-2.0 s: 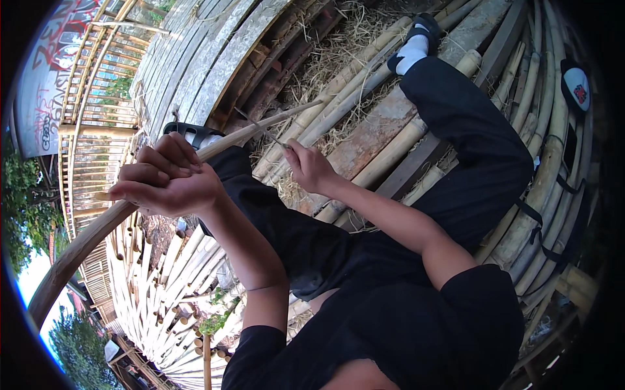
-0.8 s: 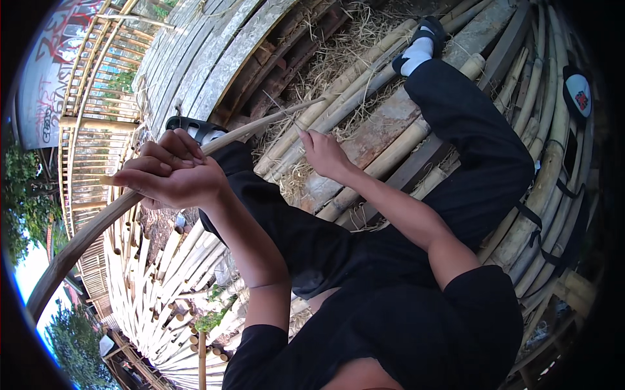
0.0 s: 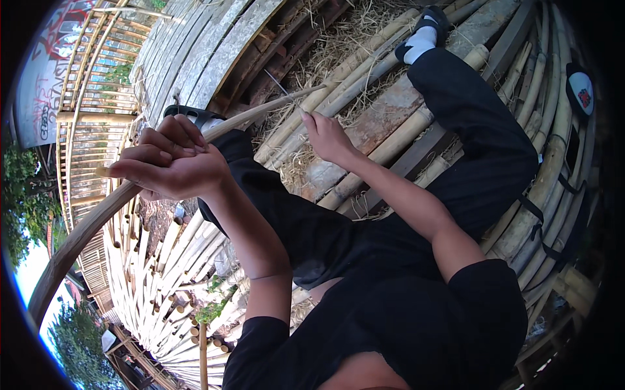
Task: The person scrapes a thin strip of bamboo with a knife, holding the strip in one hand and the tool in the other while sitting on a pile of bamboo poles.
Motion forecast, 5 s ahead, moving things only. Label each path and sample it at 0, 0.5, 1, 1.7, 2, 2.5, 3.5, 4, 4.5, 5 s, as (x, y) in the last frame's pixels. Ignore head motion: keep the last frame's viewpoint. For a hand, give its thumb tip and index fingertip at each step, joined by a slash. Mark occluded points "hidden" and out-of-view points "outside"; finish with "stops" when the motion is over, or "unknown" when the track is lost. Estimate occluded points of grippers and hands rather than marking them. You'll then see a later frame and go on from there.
long thin bamboo strip: (215, 133) (207, 137) (205, 134) (209, 120) (219, 118) (202, 143) (209, 165) (209, 165) (225, 163) (202, 177)
knife with black handle: (294, 101) (286, 109) (293, 120) (275, 101) (330, 113) (279, 98) (305, 115) (287, 130) (301, 123) (297, 127)
left hand: (109, 179)/(161, 160) (103, 178)/(153, 167) (107, 198)/(153, 160) (105, 204)/(157, 161) (120, 183)/(176, 149) (106, 244)/(150, 200) (111, 262)/(159, 221) (108, 255)/(157, 214) (118, 267)/(168, 219) (101, 282)/(148, 244)
right hand: (305, 117)/(312, 126) (300, 119)/(308, 127) (297, 128)/(305, 136) (291, 116)/(300, 123) (332, 117)/(339, 123) (301, 108)/(311, 122) (317, 124)/(330, 131) (307, 136)/(319, 142) (311, 131)/(324, 137) (308, 136)/(320, 144)

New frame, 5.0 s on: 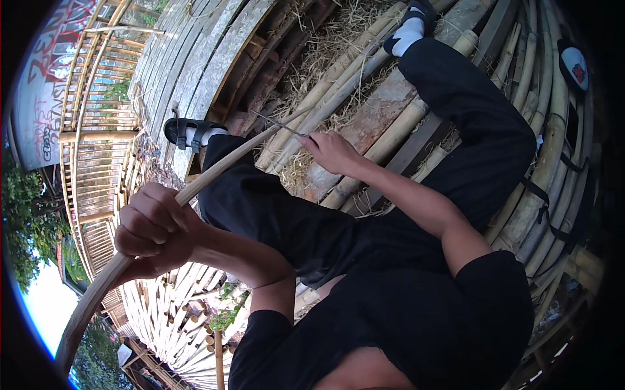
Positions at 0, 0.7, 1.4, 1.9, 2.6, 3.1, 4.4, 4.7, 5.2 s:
long thin bamboo strip: (197, 185) (188, 210) (156, 226) (179, 204) (185, 152) (183, 150) (182, 145) (172, 150) (172, 160)
knife with black handle: (291, 131) (284, 136) (320, 92) (379, 32) (322, 74) (327, 93) (320, 92) (315, 99) (337, 91)
left hand: (109, 290)/(152, 252) (115, 324)/(152, 279) (119, 379)/(126, 339) (96, 378)/(111, 331) (61, 305)/(71, 253) (52, 297)/(82, 248) (48, 297)/(78, 240) (55, 280)/(83, 234) (62, 285)/(88, 243)
right hand: (302, 138)/(315, 145) (300, 141)/(311, 145) (327, 102)/(332, 120) (385, 44)/(375, 73) (336, 85)/(341, 101) (331, 107)/(337, 120) (327, 104)/(330, 118) (319, 110)/(323, 120) (343, 100)/(346, 110)

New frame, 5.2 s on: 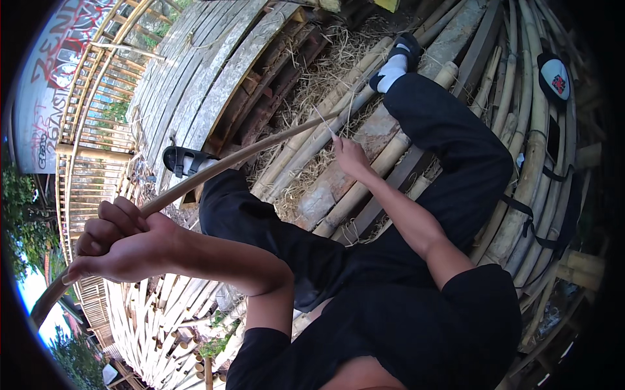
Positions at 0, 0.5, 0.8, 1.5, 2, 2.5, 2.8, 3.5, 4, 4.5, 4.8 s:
long thin bamboo strip: (186, 186) (186, 185) (188, 199) (184, 201) (196, 208) (200, 214) (196, 218) (194, 220) (193, 220) (198, 216) (201, 213)
knife with black handle: (328, 128) (338, 113) (318, 131) (300, 127) (297, 135) (299, 151) (297, 153) (357, 114) (357, 116) (358, 116) (345, 120)
left hand: (70, 285)/(103, 250) (69, 287)/(102, 252) (74, 313)/(101, 276) (87, 328)/(105, 288) (101, 341)/(119, 290) (111, 353)/(130, 297) (115, 346)/(126, 293) (116, 338)/(130, 293) stops
right hand: (333, 137)/(336, 146) (338, 125)/(341, 140) (321, 137)/(324, 157) (312, 138)/(317, 157) (310, 146)/(318, 164) (322, 158)/(330, 175) (315, 163)/(326, 173) (342, 141)/(362, 162) (346, 141)/(360, 162) (347, 142)/(360, 165) (333, 151)/(344, 163)

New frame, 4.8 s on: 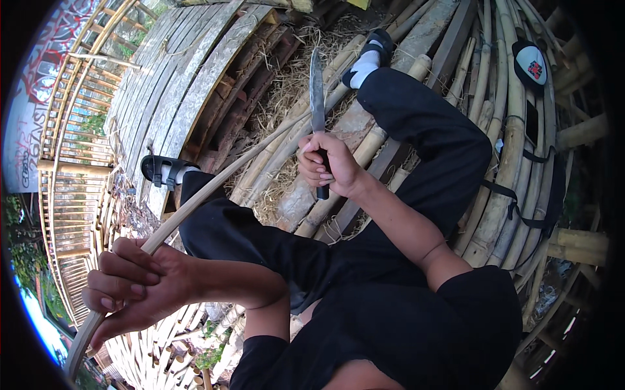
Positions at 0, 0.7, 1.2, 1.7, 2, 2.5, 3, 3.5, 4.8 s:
long thin bamboo strip: (178, 216) (183, 220) (179, 222) (181, 222) (180, 223) (174, 220) (169, 222) (172, 209) (169, 231)
knife with black handle: (317, 115) (260, 151) (285, 137) (271, 145) (277, 139) (300, 133) (342, 63) (377, 68) (392, 34)
left hand: (107, 352)/(114, 303) (109, 357)/(121, 308) (110, 360)/(121, 308) (112, 364)/(124, 310) (113, 363)/(122, 307) (105, 354)/(115, 301) (105, 346)/(113, 297) (107, 332)/(116, 283) (115, 348)/(118, 300)
right hand: (307, 147)/(320, 159) (278, 159)/(289, 174) (292, 148)/(300, 162) (287, 151)/(293, 162) (291, 147)/(302, 159) (310, 145)/(321, 159) (346, 78)/(361, 79) (383, 71)/(397, 70) (406, 57)/(423, 59)

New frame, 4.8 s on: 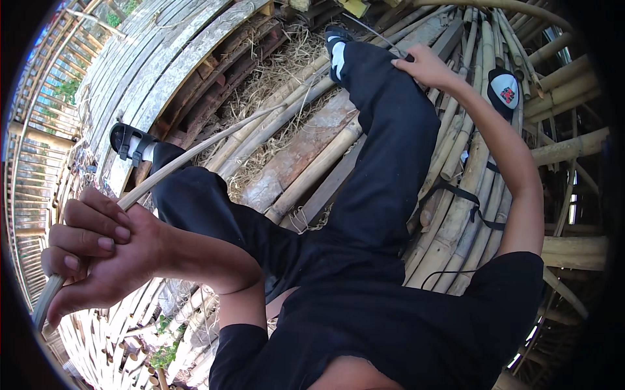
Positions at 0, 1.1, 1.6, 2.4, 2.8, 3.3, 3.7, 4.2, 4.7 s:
long thin bamboo strip: (152, 180) (144, 194) (138, 200) (173, 235) (160, 231) (149, 214) (174, 149) stops
knife with black handle: (388, 42) (406, 182) (403, 91) (375, 162) (283, 54) (265, 107) (261, 123) (244, 126) (250, 129)
left hand: (71, 332)/(78, 261) (70, 334)/(76, 268) (74, 340)/(77, 275) unknown
right hand: (396, 63)/(411, 68) (422, 180)/(444, 181) (413, 127)/(437, 133) (391, 139)/(413, 127) (310, 59)/(338, 56) (278, 120)/(289, 139) (272, 138)/(279, 155) (262, 139)/(263, 157) (261, 142)/(265, 162)

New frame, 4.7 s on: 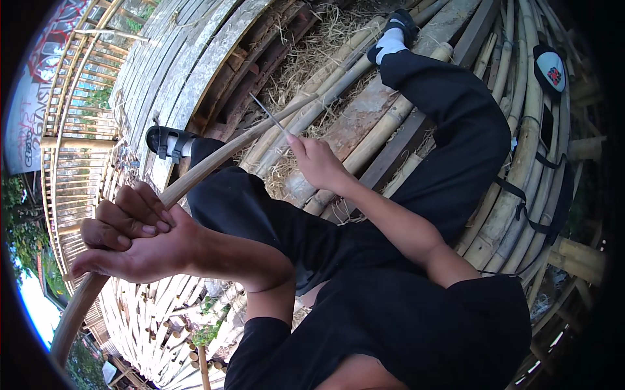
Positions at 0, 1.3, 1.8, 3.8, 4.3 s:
long thin bamboo strip: (190, 178) (206, 148) (198, 150) (189, 154) (208, 141)
knife with black handle: (279, 126) (308, 116) (289, 116) (281, 115) (257, 128)
left hand: (71, 284)/(118, 249) (77, 228)/(134, 197) (74, 220)/(128, 194) (78, 216)/(124, 195) (91, 199)/(143, 179)
right hand: (292, 138)/(299, 157) (312, 125)/(314, 141) (294, 127)/(297, 145) (287, 127)/(289, 141) (274, 136)/(279, 149)

